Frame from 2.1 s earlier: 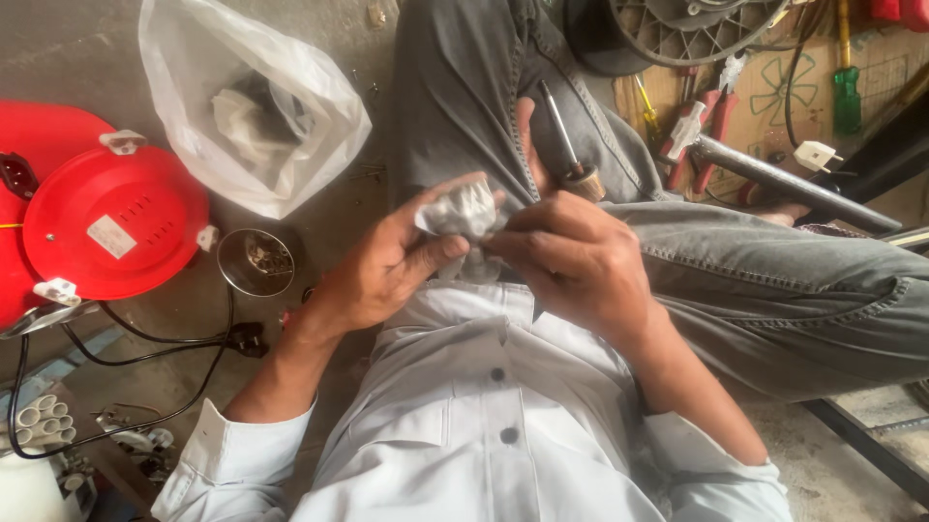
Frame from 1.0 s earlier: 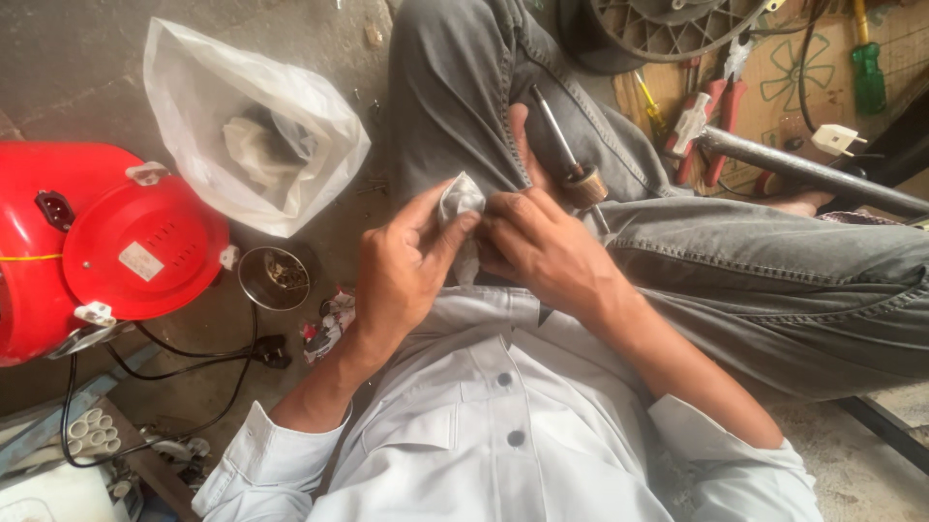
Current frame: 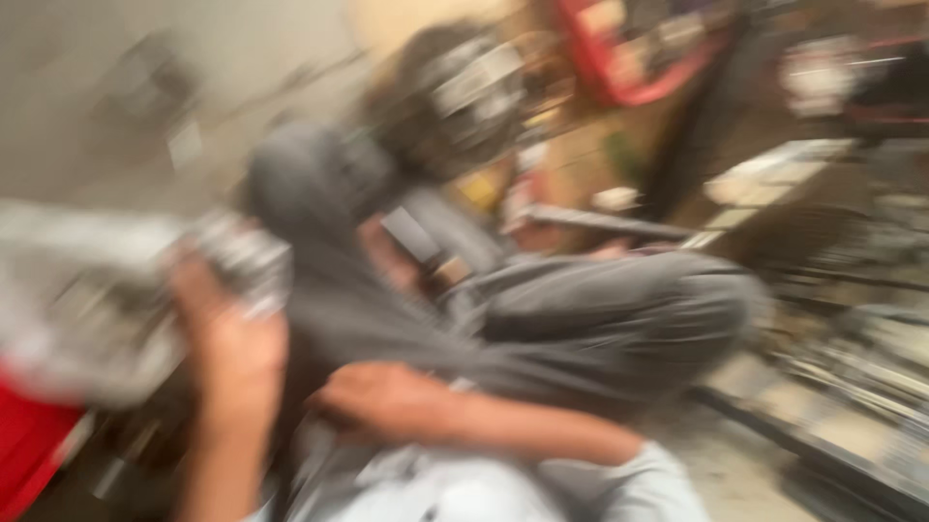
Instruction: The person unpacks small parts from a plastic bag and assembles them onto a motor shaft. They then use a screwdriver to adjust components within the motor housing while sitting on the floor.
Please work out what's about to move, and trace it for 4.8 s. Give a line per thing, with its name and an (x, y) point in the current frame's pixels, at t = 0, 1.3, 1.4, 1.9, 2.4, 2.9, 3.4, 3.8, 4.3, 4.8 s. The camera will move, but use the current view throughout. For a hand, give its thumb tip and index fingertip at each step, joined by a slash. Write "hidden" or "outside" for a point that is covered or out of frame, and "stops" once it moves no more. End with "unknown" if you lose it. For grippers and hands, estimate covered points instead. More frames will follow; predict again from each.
small clear plastic bag of parts: (239, 261) (190, 249) (152, 262) (315, 265) (306, 289) (318, 263) (342, 265) (344, 261) (359, 263) (361, 240)
left hand: (218, 258)/(220, 238) (104, 250)/(139, 224) (41, 272)/(84, 239) (287, 293)/(275, 247) (313, 273)/(294, 239) (324, 267)/(301, 226) (325, 292)/(306, 257) (348, 297)/(311, 248) (380, 318)/(338, 291) (328, 287)/(322, 252)
right hand: (334, 443)/(304, 402) (385, 298)/(381, 292) (395, 286)/(391, 277) (322, 336)/(329, 249) (346, 313)/(352, 264) (346, 283)/(347, 269) (362, 311)/(366, 291) (376, 303)/(375, 283) (405, 297)/(389, 280) (391, 263)/(390, 256)

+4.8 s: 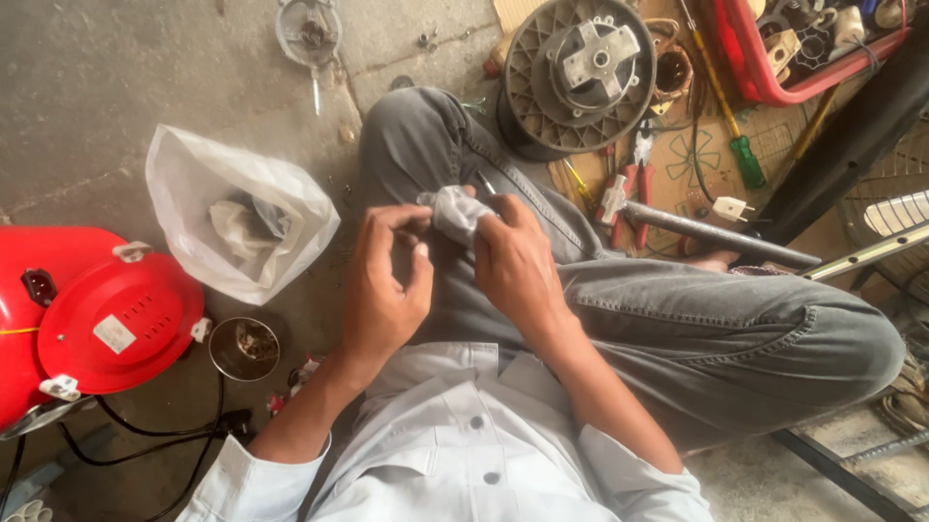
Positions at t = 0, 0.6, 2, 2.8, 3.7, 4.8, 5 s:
small clear plastic bag of parts: (457, 212) (442, 224) (519, 218) stops
motor rotor with steel shaft: (488, 186) (488, 186) (488, 186) (488, 186) (488, 186) (616, 250) (643, 263)
small shiny metal bushing: hidden hidden (631, 203) (620, 234) (624, 213) (426, 241) (409, 213)
small worn metal bushing: hidden hidden (427, 32) (516, 191) hidden hidden hidden
left hand: (422, 246)/(423, 212) (437, 267)/(431, 243) (438, 37)/(437, 8) (512, 209)/(501, 172) (227, 215)/(209, 183) (409, 245)/(416, 222) (399, 224)/(400, 200)
right hand: (482, 238)/(482, 231) (463, 246)/(468, 243) (639, 200)/(644, 192) (626, 239)/(637, 228) (628, 218)/(632, 217) (596, 264)/(613, 228) (611, 280)/(621, 224)

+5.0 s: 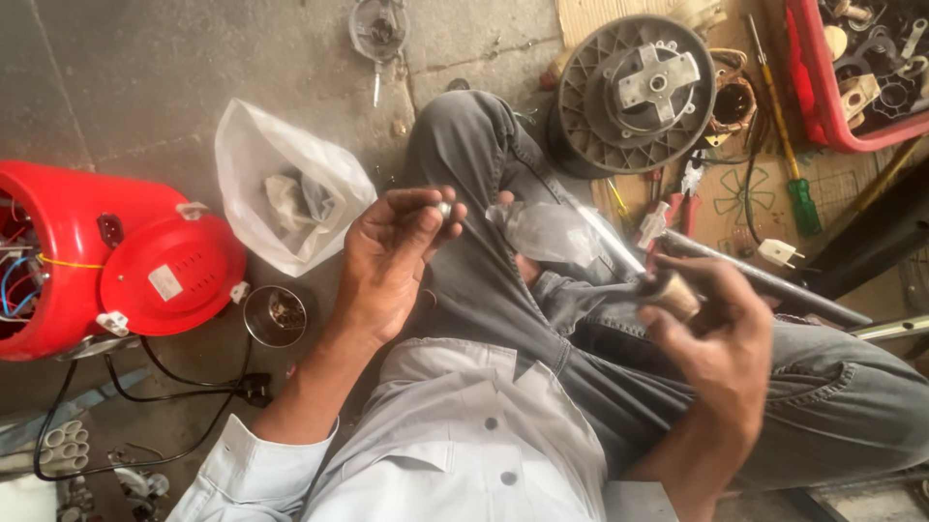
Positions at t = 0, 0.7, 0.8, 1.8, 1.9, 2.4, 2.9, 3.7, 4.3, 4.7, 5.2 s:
small clear plastic bag of parts: (549, 232) (549, 232) (549, 232) (549, 232) (549, 232) (549, 232) (549, 232) (549, 232) (543, 235) (529, 234) (525, 235)
motor rotor with steel shaft: (671, 294) (589, 302) (588, 301) (571, 306) (573, 308) (552, 282) (549, 279) (550, 288) (435, 256) (433, 263) (430, 256)
small shiny metal bushing: (443, 210) (491, 230) (492, 227) (570, 307) (572, 311) (570, 295) (568, 281) (569, 291) hidden hidden hidden
left hand: (432, 219)/(436, 196) (485, 241)/(475, 186) (486, 241)/(476, 187) (565, 329)/(570, 292) (565, 329)/(572, 295) (563, 323)/(563, 250) (549, 303)/(562, 249) (549, 313)/(561, 263) (439, 270)/(447, 232) (448, 275)/(449, 248) (449, 263)/(446, 240)
right hand: (635, 306)/(654, 252) (567, 325)/(587, 266) (564, 325)/(586, 266) (579, 342)/(584, 284) (576, 344)/(585, 289) (577, 296)/(584, 276) (559, 300)/(582, 272) (558, 302)/(590, 282) (590, 246)/(585, 241) (560, 251)/(564, 241) (544, 261)/(549, 232)

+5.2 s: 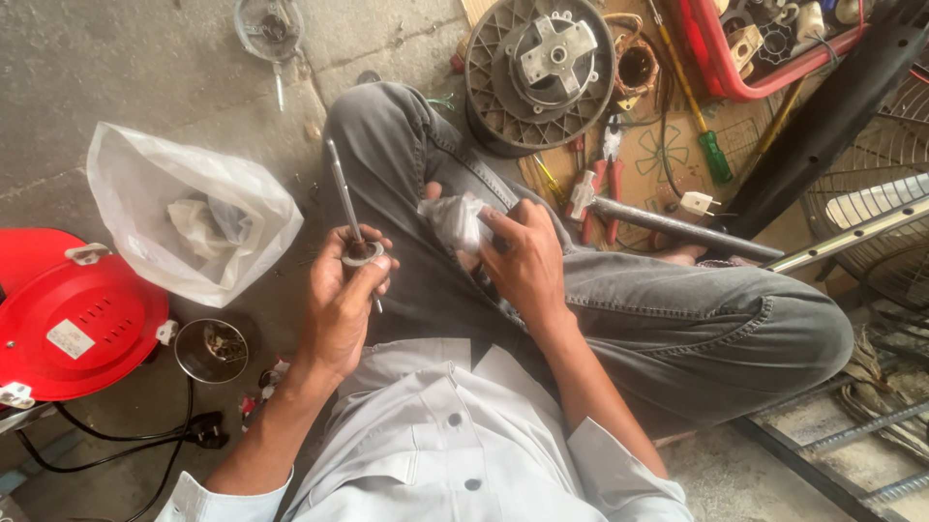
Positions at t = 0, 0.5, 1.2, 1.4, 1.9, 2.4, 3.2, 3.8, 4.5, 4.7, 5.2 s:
small clear plastic bag of parts: (457, 220) (458, 228) (479, 228) (479, 228) (479, 228) (479, 228) (479, 228) (479, 228) (479, 228) (479, 228) (460, 221)
motor rotor with steel shaft: (363, 257) (363, 259) (392, 272) (424, 286) (440, 291) (435, 287) (438, 277) (406, 232) (406, 242) (410, 245) (371, 252)
small shiny metal bushing: hidden hidden (551, 220) (550, 225) (542, 234) (516, 243) (453, 263) (377, 181) (393, 212) (398, 210) (357, 217)
left hand: (383, 261)/(376, 238) (383, 263)/(377, 239) (416, 285)/(407, 234) (447, 302)/(441, 246) (461, 311)/(453, 245) (453, 312)/(439, 242) (455, 298)/(442, 216) (340, 197)/(397, 172) (361, 206)/(406, 204) (368, 215)/(414, 190) (336, 215)/(364, 200)
right hand: (481, 243)/(481, 214) (469, 250)/(478, 236) (543, 229)/(552, 204) (550, 241)/(566, 215) (534, 247)/(563, 238) (516, 252)/(515, 233) (514, 284)/(511, 245) (544, 240)/(532, 225) (554, 233)/(541, 222) (555, 222)/(554, 197) (486, 247)/(493, 209)

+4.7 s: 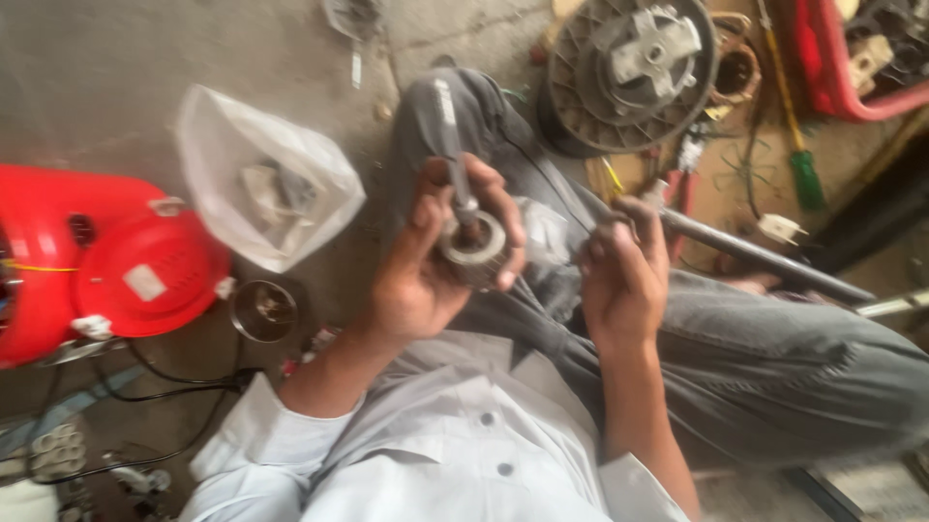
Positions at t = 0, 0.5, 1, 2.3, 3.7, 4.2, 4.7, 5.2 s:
small clear plastic bag of parts: (543, 232) (523, 224) (441, 227) hidden hidden hidden hidden hidden
motor rotor with steel shaft: (473, 245) (429, 243) (166, 254) (440, 263) hidden hidden outside outside
round metal motor end bracket: (353, 15) (353, 15) (353, 15) (353, 15) (353, 15) (353, 15) (353, 15) outside
small shiny metal bushing: (466, 207) (419, 206) hidden hidden hidden hidden hidden hidden
left hand: (435, 209)/(484, 189) (399, 203)/(428, 191) (107, 239)/(144, 206) (439, 242)/(434, 155) outside unknown
right hand: (622, 236)/(624, 209) (543, 251)/(557, 214) (467, 243)/(475, 234) (485, 189)/(469, 176) outside outside outside (896, 137)/(918, 129)

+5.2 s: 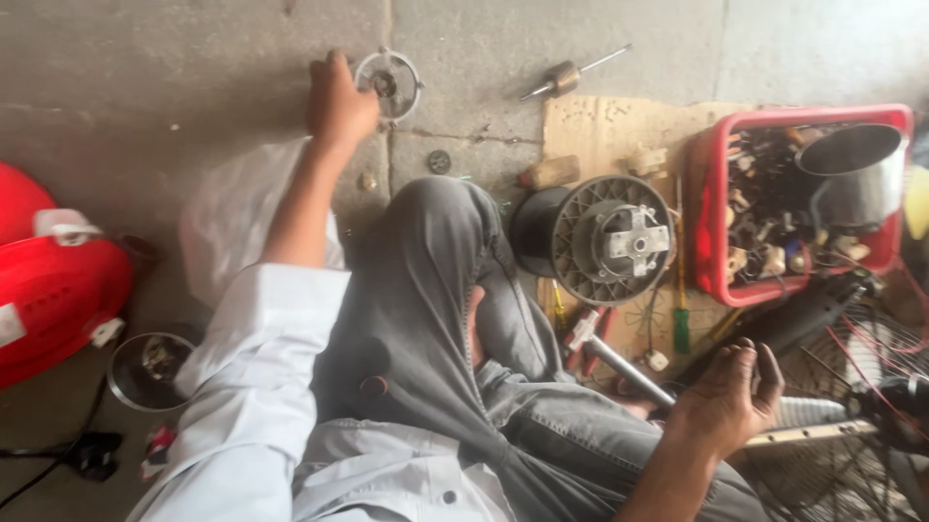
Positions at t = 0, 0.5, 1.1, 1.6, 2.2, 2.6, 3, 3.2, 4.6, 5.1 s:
round metal motor end bracket: (388, 86) (638, 326) (630, 372) (625, 363) (628, 356) (595, 396) (614, 371) (610, 369) (603, 361) (605, 361)
small dark retainer disc: (438, 161) (438, 161) (438, 161) (438, 161) (505, 242) (555, 301) (613, 371) (612, 369) (600, 360) (603, 360)
left hand: (373, 74)/(347, 38) (603, 356)/(651, 280) (603, 396)/(646, 341) (600, 357)/(617, 311) (604, 336)/(621, 315) (603, 381)/(633, 338) (585, 389)/(637, 339) (582, 387)/(628, 339) (579, 383)/(621, 332) (583, 381)/(622, 333)
right hand: (758, 356)/(768, 353) (713, 423)/(738, 415) (638, 386)/(651, 362) (455, 161)/(442, 132) (431, 146)/(426, 130) (587, 354)/(611, 313) (608, 390)/(641, 369) (607, 378)/(637, 361) (597, 372)/(632, 359) (613, 376)/(651, 363)

